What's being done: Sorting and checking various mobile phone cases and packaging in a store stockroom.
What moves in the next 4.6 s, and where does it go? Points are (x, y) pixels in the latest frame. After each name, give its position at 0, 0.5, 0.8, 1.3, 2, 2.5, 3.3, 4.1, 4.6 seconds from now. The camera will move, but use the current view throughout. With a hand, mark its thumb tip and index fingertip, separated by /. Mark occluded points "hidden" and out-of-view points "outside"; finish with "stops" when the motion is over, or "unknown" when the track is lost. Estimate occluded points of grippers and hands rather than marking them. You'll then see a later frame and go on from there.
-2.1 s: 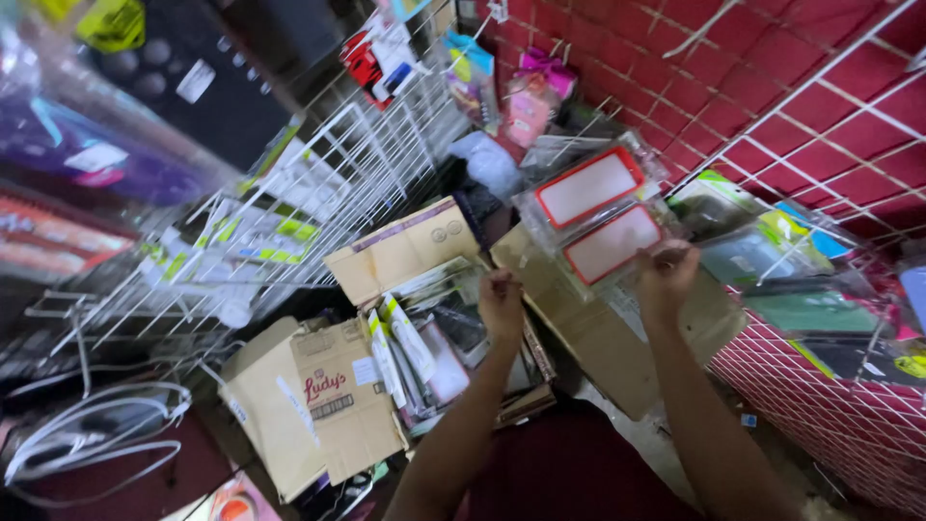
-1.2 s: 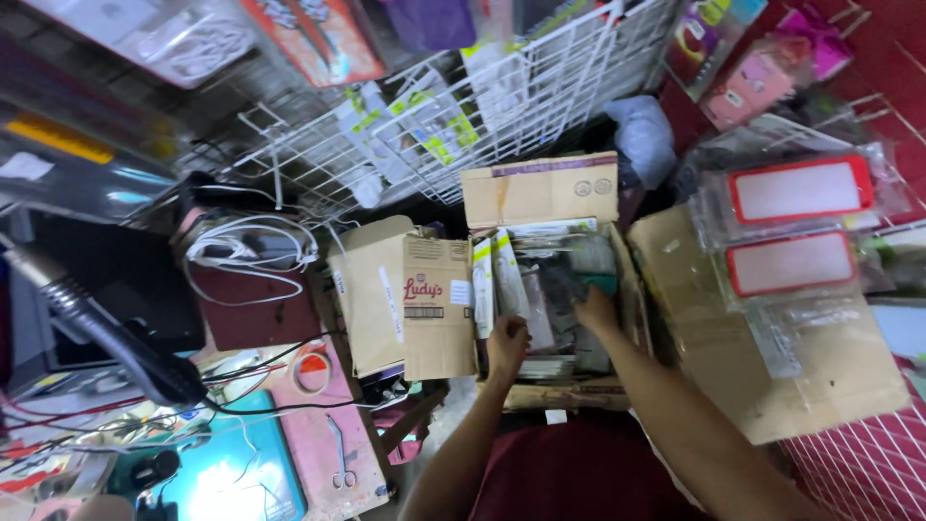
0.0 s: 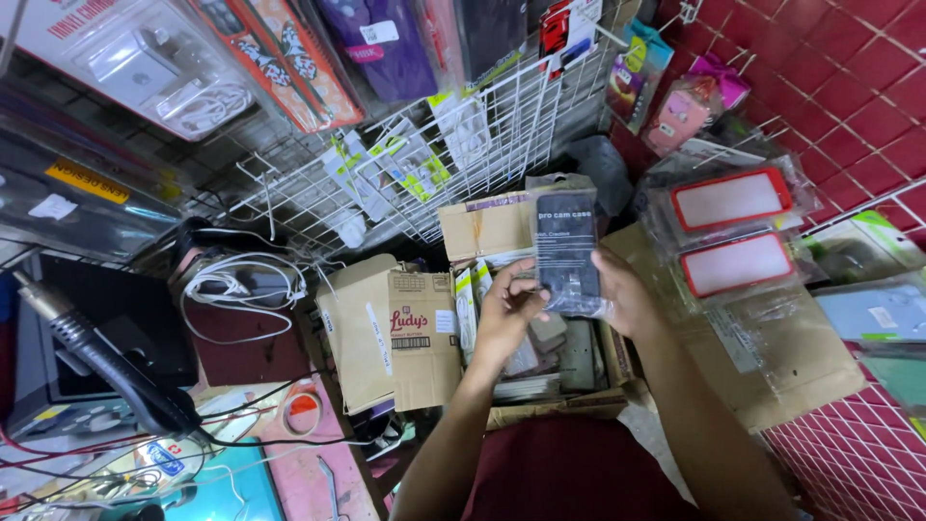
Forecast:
black phone case: (566, 256) (576, 242) (584, 225) (583, 228) (586, 267) (520, 323) (601, 239) (685, 262) (723, 290)
clear 'pro cam case' bag: (564, 246) (577, 230) (585, 222) (587, 220) (614, 200) (632, 198) (606, 225) (695, 255) (732, 289)
left hand: (546, 295)/(534, 260) (576, 316)/(573, 298) (565, 332)/(567, 323) (543, 291)/(547, 289) (538, 312)/(542, 315) (460, 351)/(465, 331) (554, 292)/(520, 268) (612, 294)/(616, 282) (665, 292)/(664, 282)
right hand: (596, 252)/(568, 246) (617, 208)/(552, 209) (634, 195)/(560, 194) (640, 218)/(560, 200) (668, 200)/(588, 177) (678, 207)/(640, 168) (654, 233)/(576, 205) (739, 261)/(703, 236) (779, 302)/(777, 295)

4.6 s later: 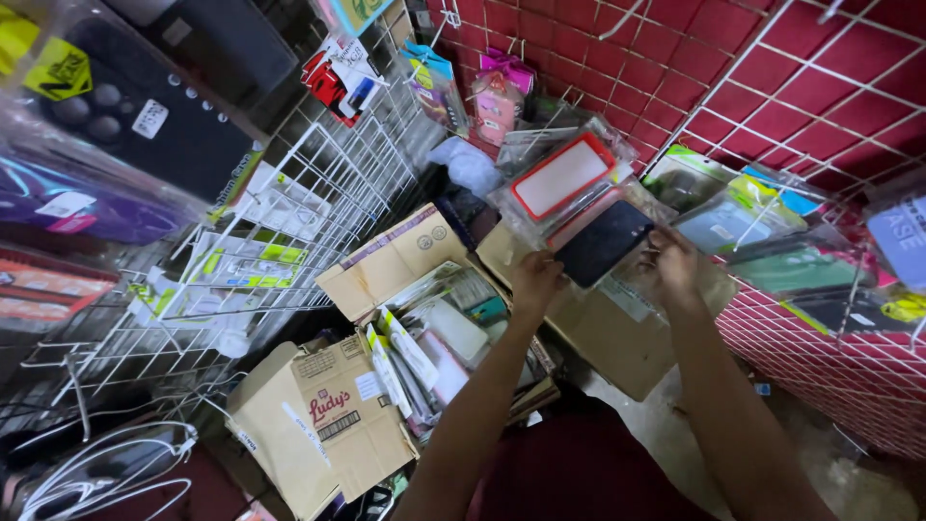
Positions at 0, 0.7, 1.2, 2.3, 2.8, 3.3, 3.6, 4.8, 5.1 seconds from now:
black phone case: (603, 243) (598, 229) (587, 225) stops
clear 'pro cam case' bag: (611, 239) (605, 226) (596, 225) stops
white phone case: (459, 330) (459, 330) (459, 330) (446, 319) (451, 296) (436, 300) (432, 289) (440, 282) (435, 288)
clear bag with red hang tab: (456, 326) (456, 326) (456, 326) (443, 314) (448, 288) (431, 289) (429, 277) (443, 273) (440, 274)
left hand: (559, 264)/(556, 254) (558, 260)/(540, 258) (510, 272)/(500, 272) (447, 358)/(446, 352) (439, 339)/(423, 325) (438, 348)/(412, 315) (417, 367)/(409, 362) (437, 353)/(429, 340) (429, 345)/(436, 343)
right hand: (653, 233)/(650, 228) (638, 245)/(669, 231) (599, 257)/(612, 251) (453, 333)/(465, 322) (468, 314)/(470, 297) (459, 265)/(409, 273) (462, 253)/(409, 257) (490, 240)/(423, 228) (483, 251)/(413, 239)

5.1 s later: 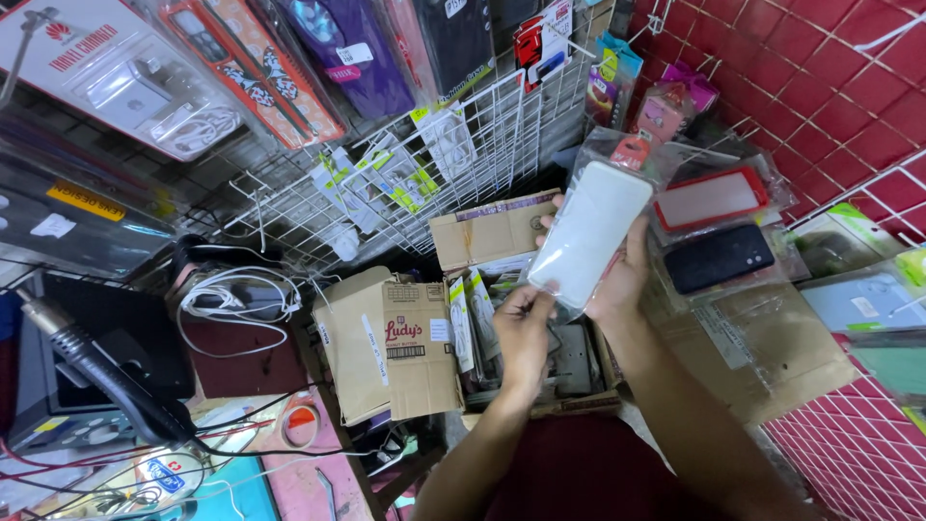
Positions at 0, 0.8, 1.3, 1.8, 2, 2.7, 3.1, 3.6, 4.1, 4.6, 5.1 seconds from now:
white phone case: (590, 234) (527, 324) (579, 235) (603, 239) (623, 240) (713, 285) (711, 269) (712, 260) (709, 251) stops
clear bag with red hang tab: (600, 223) (628, 196) (592, 221) (611, 227) (631, 229) (728, 285) (722, 268) (722, 261) (718, 251) stops
left hand: (553, 288)/(558, 290) (478, 350)/(480, 345) (536, 277)/(535, 275) (549, 280)/(539, 256) (562, 306)/(558, 260) (666, 292)/(652, 280) (670, 275)/(644, 254) (672, 269)/(636, 240) (638, 272)/(616, 248) (500, 321)/(496, 315) (472, 349)/(470, 345)
right hand: (650, 217)/(583, 187) (656, 193)/(620, 163) (639, 214)/(578, 187) (632, 225)/(599, 192) (655, 229)/(623, 197) (765, 282)/(767, 279) (754, 271)/(762, 273) (753, 263)/(804, 251) (723, 259)/(747, 243) (541, 315)/(542, 303) (514, 335)/(526, 336)

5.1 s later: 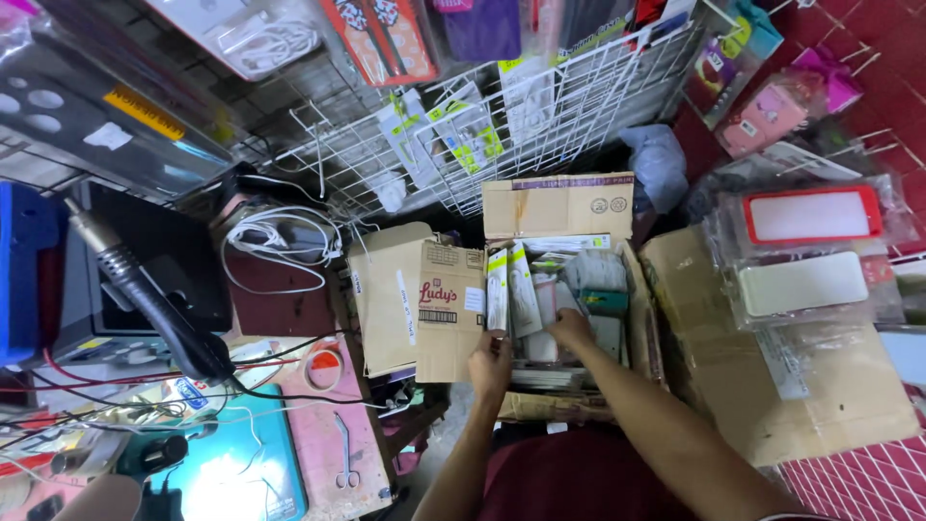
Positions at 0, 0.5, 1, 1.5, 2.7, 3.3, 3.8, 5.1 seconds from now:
pink-rimmed phone case: (567, 307) (637, 269) (711, 249) (720, 245) (607, 322) (672, 243) (719, 249) (790, 296)
clear bag with white header: (566, 302) (636, 260) (702, 240) (714, 236) (745, 192) (680, 230) (712, 240) (799, 296)
left hand: (504, 338)/(502, 334) (599, 314)/(591, 284) (620, 322)/(612, 285) (624, 308)/(617, 300) (544, 336)/(549, 321) (606, 278)/(603, 264) (642, 280)/(612, 236) (740, 287)/(729, 267)
right hand: (544, 326)/(556, 328) (644, 278)/(638, 260) (783, 225)/(698, 191) (799, 246)/(719, 188) (792, 203)/(772, 155) (757, 234)/(671, 190) (762, 244)/(703, 199) (845, 306)/(861, 303)

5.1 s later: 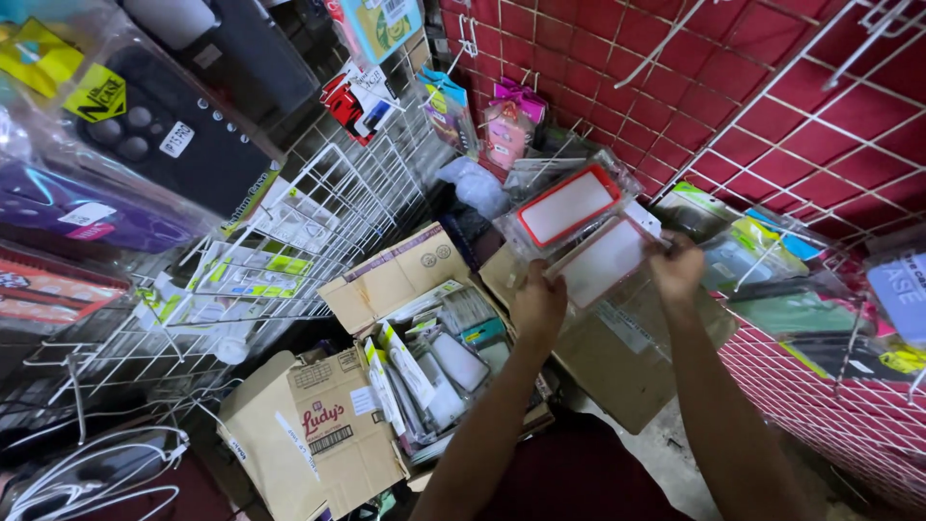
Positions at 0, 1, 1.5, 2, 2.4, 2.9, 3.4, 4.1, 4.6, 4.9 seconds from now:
black-rimmed phone case: hidden hidden (469, 349) (470, 348) (476, 314) (454, 309) (455, 300) stops
clear 'Phone Partner' bag: hidden hidden (466, 346) (467, 343) (475, 304) (452, 290) (454, 283) (460, 278) stops
left hand: (561, 278)/(545, 265) (464, 313)/(454, 306) (407, 415)/(404, 413) (413, 437)/(409, 433) (447, 386)/(422, 359) (454, 370)/(433, 350) (454, 381)/(436, 364) (467, 348)/(448, 346) (462, 349)/(451, 348) (459, 342)/(448, 341)
right hand: (649, 242)/(658, 234) (578, 262)/(580, 245) (476, 346)/(476, 332) (474, 358)/(481, 338) (479, 334)/(477, 318) (481, 308)/(416, 284) (483, 271)/(427, 261) (473, 290)/(439, 258) (466, 286)/(449, 252) (457, 299)/(446, 259)

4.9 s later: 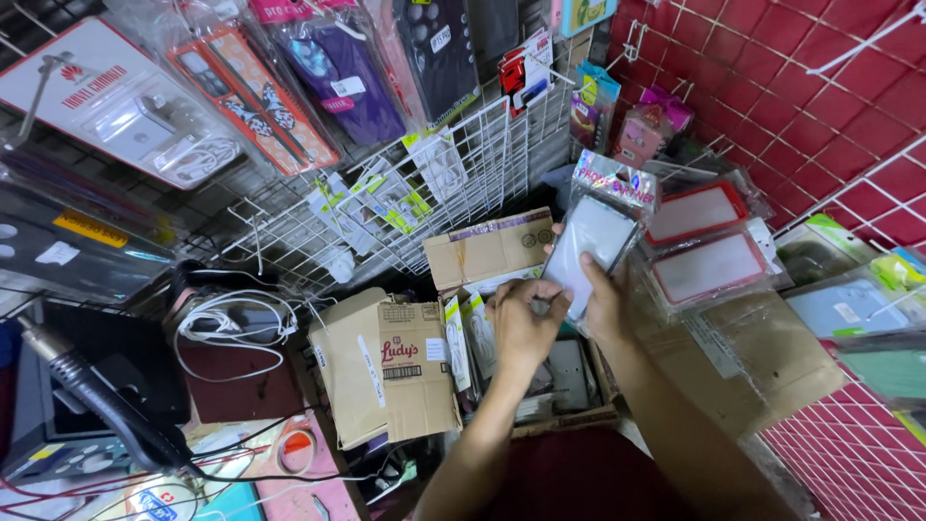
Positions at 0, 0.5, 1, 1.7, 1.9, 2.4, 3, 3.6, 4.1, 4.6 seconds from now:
black-rimmed phone case: (586, 255) (588, 255) (610, 244) (591, 236) (590, 239) (579, 282) (553, 260) (602, 248) (654, 267) (713, 283)
clear 'Phone Partner' bag: (595, 239) (595, 240) (615, 234) (593, 229) (598, 226) (628, 213) (611, 224) (608, 234) (664, 258) (729, 280)
left hand: (571, 297)/(559, 293) (567, 300)/(564, 293) (581, 317)/(576, 310) (555, 319)/(550, 305) (551, 304)/(548, 294) (534, 319)/(537, 319) (520, 309)/(513, 288) (557, 291)/(525, 253) (586, 296)/(589, 278) (666, 281)/(658, 274)
right hand: (586, 254)/(582, 219) (569, 257)/(592, 221) (601, 239)/(609, 210) (650, 208)/(583, 191) (651, 224)/(581, 193) (669, 221)/(647, 173) (626, 252)/(602, 219) (614, 259)/(569, 220) (691, 268)/(687, 244) (760, 291)/(763, 288)

